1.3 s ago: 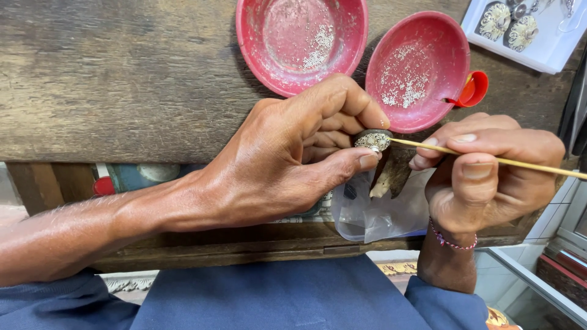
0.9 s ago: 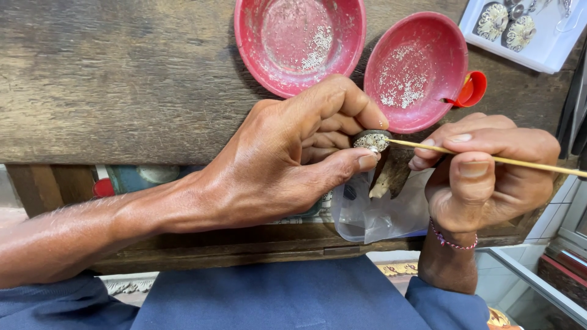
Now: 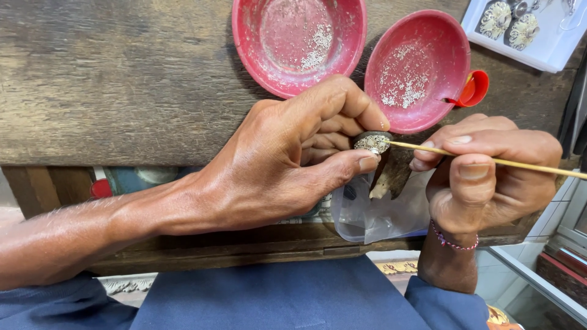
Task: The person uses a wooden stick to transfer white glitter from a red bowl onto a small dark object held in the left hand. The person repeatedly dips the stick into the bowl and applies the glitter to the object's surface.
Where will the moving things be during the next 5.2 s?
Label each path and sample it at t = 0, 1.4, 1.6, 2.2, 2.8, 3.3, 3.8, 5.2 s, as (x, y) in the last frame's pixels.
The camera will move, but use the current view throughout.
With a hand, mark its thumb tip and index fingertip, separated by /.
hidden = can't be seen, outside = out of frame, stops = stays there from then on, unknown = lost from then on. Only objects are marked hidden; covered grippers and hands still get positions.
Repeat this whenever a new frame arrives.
right hand: (473, 152)/(465, 141) (465, 155)/(460, 147) (466, 153)/(458, 146) (468, 150)/(459, 140) (467, 144)/(455, 137) (477, 139)/(456, 134) (472, 142)/(451, 137) (477, 146)/(464, 139)

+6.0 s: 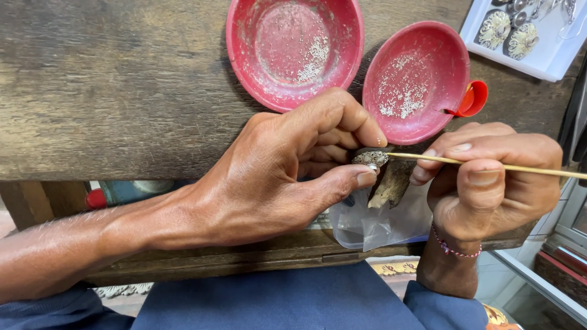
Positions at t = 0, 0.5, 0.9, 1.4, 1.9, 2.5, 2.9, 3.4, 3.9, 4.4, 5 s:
thin wooden stick: (490, 166) (489, 168) (486, 170) (486, 168) (485, 168) (494, 168) (513, 158) (501, 159) (478, 167) (517, 195) (448, 196)
small dark oval filigree ornament: (371, 158) (371, 159) (371, 161) (371, 162) (372, 163) (379, 154) (383, 150) (381, 148) (375, 150) (371, 160) (370, 162)
smaller red plastic bowl: (415, 82) (415, 82) (415, 82) (415, 82) (415, 82) (415, 82) (415, 82) (415, 82) (416, 82) (416, 97) (415, 98)
left hand: (371, 180)/(374, 148) (369, 180)/(375, 150) (369, 182)/(378, 151) (369, 184)/(380, 150) (369, 181)/(379, 150) (378, 172)/(386, 140) (378, 167)/(389, 138) (377, 164)/(387, 135) (370, 166)/(382, 137) (369, 181)/(378, 150) (367, 180)/(378, 151)
right hand: (483, 159)/(465, 148) (485, 162)/(470, 152) (488, 164)/(476, 157) (486, 166)/(474, 157) (491, 165)/(472, 157) (499, 170)/(469, 156) (494, 155)/(485, 138) (479, 140)/(466, 136) (464, 138)/(460, 119) (494, 166)/(470, 118) (434, 150)/(424, 119)

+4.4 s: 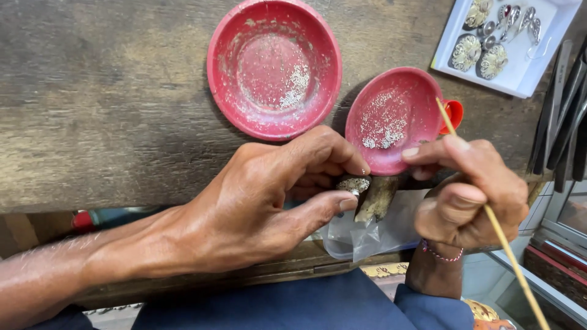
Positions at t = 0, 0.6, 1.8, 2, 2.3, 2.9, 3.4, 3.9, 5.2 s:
thin wooden stick: (491, 215) (429, 213) (476, 176) (474, 176) (472, 176) (471, 178) (477, 177) (475, 200) (465, 194)
right hand: (469, 188)/(447, 139) (415, 167)/(404, 140) (461, 164)/(458, 154) (458, 162)/(449, 152) (455, 163)/(446, 152) (455, 167)/(443, 153) (478, 174)/(461, 160) (473, 195)/(459, 180) (467, 191)/(444, 176)

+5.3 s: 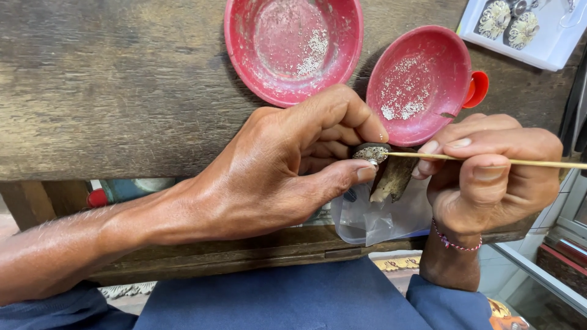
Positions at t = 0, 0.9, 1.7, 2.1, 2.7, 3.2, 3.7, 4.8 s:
small dark oval filigree ornament: (371, 154) (371, 155) (374, 158) (377, 162) (375, 170) stops
left hand: (370, 173)/(374, 146) (370, 176)/(374, 146) (372, 179)/(381, 150) (374, 182)/(390, 151) (372, 186)/(396, 159) (371, 185)/(395, 158) stops
right hand: (493, 155)/(466, 147) (490, 156)/(466, 148) (501, 166)/(477, 150) (500, 168)/(480, 153) (498, 172)/(477, 156) (496, 167)/(473, 156) (488, 158)/(479, 154) (482, 158)/(480, 148)

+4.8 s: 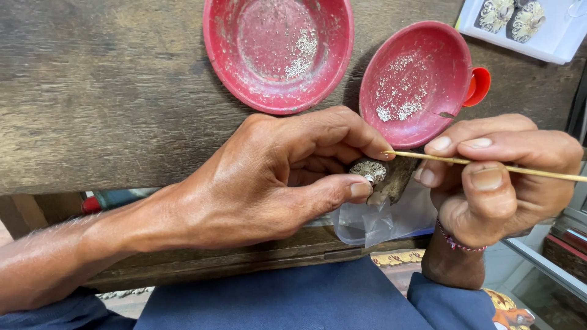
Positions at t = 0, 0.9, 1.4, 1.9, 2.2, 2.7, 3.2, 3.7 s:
small dark oval filigree ornament: (368, 171) (367, 164) stops
left hand: (366, 190)/(387, 158) (367, 185)/(376, 149) stops
right hand: (484, 158)/(482, 147) (498, 156)/(481, 142) (490, 170)/(467, 154) (483, 170)/(463, 153) stops

